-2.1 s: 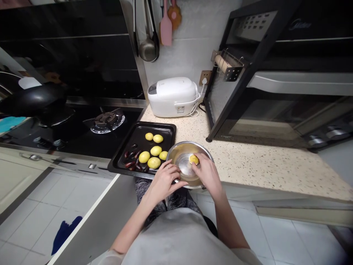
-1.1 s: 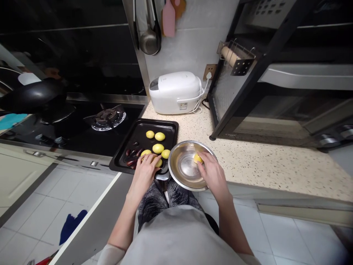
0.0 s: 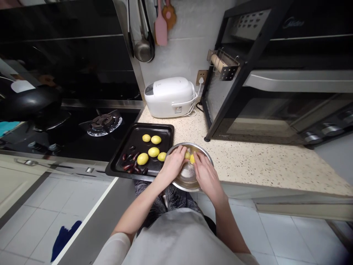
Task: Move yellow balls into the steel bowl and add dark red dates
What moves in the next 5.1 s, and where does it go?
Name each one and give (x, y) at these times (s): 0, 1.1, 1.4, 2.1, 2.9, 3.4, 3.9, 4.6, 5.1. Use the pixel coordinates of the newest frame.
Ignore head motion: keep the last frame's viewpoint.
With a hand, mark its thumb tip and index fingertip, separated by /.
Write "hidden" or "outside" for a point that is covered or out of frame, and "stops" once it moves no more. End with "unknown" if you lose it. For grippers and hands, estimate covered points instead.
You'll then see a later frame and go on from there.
yellow ball: (162, 157) hidden hidden (167, 154) (177, 162) stops
yellow ball: (154, 152) (154, 152) (154, 152) (154, 152) (154, 152) (154, 152) (155, 155) (170, 159) (184, 170)
left hand: (187, 160)/(187, 153) (172, 154)/(177, 150) (161, 160)/(168, 151) (169, 158)/(168, 149) (177, 164)/(177, 162) (177, 165)/(178, 162) (156, 158)/(155, 149) (174, 163)/(173, 152) (183, 176)/(188, 162)
right hand: (196, 163)/(192, 152) (190, 166)/(184, 156) (189, 167)/(184, 156) (189, 167)/(183, 155) (189, 168)/(183, 155) (188, 168)/(184, 155) (188, 168)/(184, 155) (188, 166)/(183, 154) (183, 173)/(182, 164)

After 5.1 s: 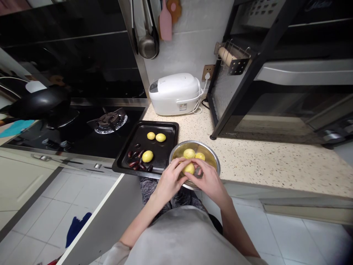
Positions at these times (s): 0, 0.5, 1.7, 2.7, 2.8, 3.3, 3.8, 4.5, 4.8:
yellow ball: (200, 157) (200, 157) (202, 165) (202, 161) (202, 158) (202, 155) (200, 156) stops
yellow ball: (147, 156) (147, 156) (152, 154) (195, 162) (195, 163) (197, 164) (200, 169) stops
left hand: (188, 175)/(193, 161) (171, 165)/(174, 155) (154, 158)/(155, 149) (195, 169)/(200, 157) (195, 169)/(200, 157) (197, 170)/(199, 158) (192, 163)/(197, 159) (169, 149)/(173, 140) (162, 146)/(166, 134)
right hand: (187, 171)/(187, 162) (192, 177)/(185, 168) (205, 169)/(196, 164) (208, 163)/(198, 158) (207, 160)/(198, 156) (208, 159)/(202, 154) (206, 159)/(198, 155) (205, 161)/(203, 161) (204, 161)/(202, 161)

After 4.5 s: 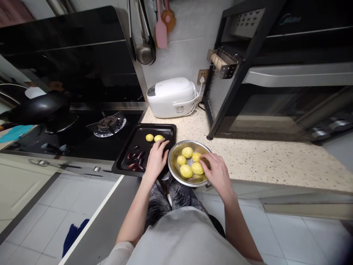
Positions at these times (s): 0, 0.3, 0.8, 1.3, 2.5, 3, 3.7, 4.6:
yellow ball: (159, 138) (160, 138) (158, 144) (178, 150) (190, 160) stops
yellow ball: (149, 138) (149, 138) (149, 138) (149, 138) hidden (152, 138) (196, 149) (194, 150)
left hand: (167, 150)/(171, 141) (161, 147)/(164, 136) (157, 148)/(159, 143) (180, 154)/(182, 145) (154, 141)/(159, 135) (152, 141)/(156, 136) (196, 151)/(202, 145) (188, 150)/(196, 147)
right hand: (202, 160)/(199, 160) (201, 160)/(199, 160) (201, 161)/(199, 161) (202, 162)/(200, 162) (203, 161)/(201, 161) (203, 162)/(199, 160) (198, 163)/(192, 155) (202, 160)/(198, 159)

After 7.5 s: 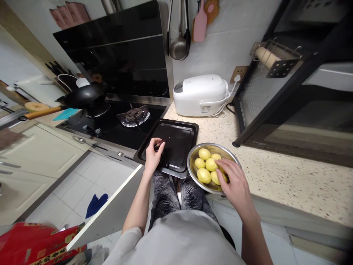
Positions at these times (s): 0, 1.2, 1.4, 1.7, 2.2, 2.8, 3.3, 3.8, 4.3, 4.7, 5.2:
handful of dark red dates: (157, 146) (189, 169) (190, 171) (189, 170) (189, 171) (188, 167) (190, 167) (198, 175) (192, 174) (191, 177) (194, 168)
dark red date: hidden hidden hidden hidden hidden hidden hidden hidden hidden (196, 174) (201, 166)
left hand: (164, 143)/(162, 143) (196, 168)/(199, 169) (198, 169)/(200, 170) (197, 169)/(200, 169) (195, 167)/(198, 167) (189, 166)/(193, 160) (192, 167)/(191, 157) (200, 178)/(198, 159) (200, 174)/(194, 157) (202, 176)/(200, 173) (205, 168)/(205, 165)
right hand: (218, 171)/(213, 162) (229, 164)/(227, 161) (222, 164)/(222, 161) (222, 165)/(220, 161) (195, 179)/(196, 178) (219, 175)/(219, 172) (225, 173)/(224, 172) (204, 177)/(199, 170) (222, 172)/(217, 171) (220, 174)/(209, 171) (219, 172)/(213, 170)

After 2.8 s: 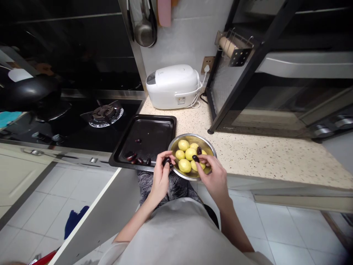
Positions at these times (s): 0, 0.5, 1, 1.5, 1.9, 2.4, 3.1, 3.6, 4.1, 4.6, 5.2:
handful of dark red dates: (167, 161) (168, 161) (177, 167) (171, 168) (171, 171) (174, 161) hidden hidden hidden hidden hidden
dark red date: hidden hidden hidden hidden (176, 166) (181, 158) stops
handful of dark red dates: (137, 159) (137, 159) (137, 159) (137, 159) (137, 159) (137, 159) (137, 159) (136, 158) (144, 158) (155, 157) (152, 152)
left hand: (169, 160)/(172, 154) (171, 161)/(169, 151) (180, 169)/(177, 151) (180, 165)/(172, 151) (182, 167)/(180, 165) (184, 159)/(183, 156) (170, 154)/(173, 148) (143, 158)/(135, 155) (149, 159)/(145, 156) (160, 162)/(159, 154) (159, 150)/(160, 148)
right hand: (197, 163)/(197, 160) (203, 159)/(202, 159) (184, 167)/(179, 162) (199, 160)/(195, 160) (198, 162)/(189, 161) (197, 160)/(191, 159) (199, 161)/(194, 160) (196, 161)/(191, 161) (194, 161)/(189, 160) (195, 161)/(190, 160) (191, 163)/(185, 161)

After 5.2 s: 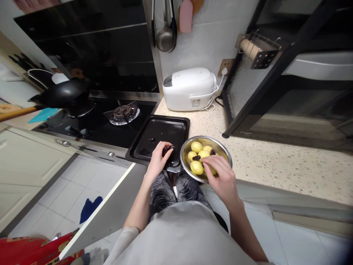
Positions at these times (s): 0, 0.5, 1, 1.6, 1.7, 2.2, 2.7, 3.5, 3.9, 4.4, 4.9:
handful of dark red dates: (167, 151) (180, 160) (170, 156) (170, 157) (170, 158) (176, 163) (173, 163) (179, 163) (178, 166) (184, 163) hidden
dark red date: hidden hidden (205, 150) (197, 152) stops
dark red date: hidden hidden hidden hidden hidden (180, 160) (212, 144) (209, 148) (205, 148) stops
dark red date: hidden hidden hidden hidden hidden hidden hidden hidden hidden (186, 160) (213, 147)
left hand: (173, 149)/(173, 148) (189, 160)/(189, 158) (172, 145)/(173, 151) (171, 148)/(172, 151) (172, 148)/(173, 151) (179, 152)/(179, 154) (177, 158)/(179, 155) (182, 155)/(180, 153) (184, 155)/(183, 153) (185, 157)/(187, 152) (183, 167)/(191, 159)
right hand: (205, 164)/(199, 162) (194, 162)/(185, 156) (207, 152)/(205, 149) (199, 150)/(198, 150) (199, 151)/(197, 150) (180, 160)/(175, 156) (213, 146)/(210, 144) (206, 147)/(204, 149) (187, 163)/(183, 161) (192, 163)/(187, 160) (216, 152)/(214, 148)

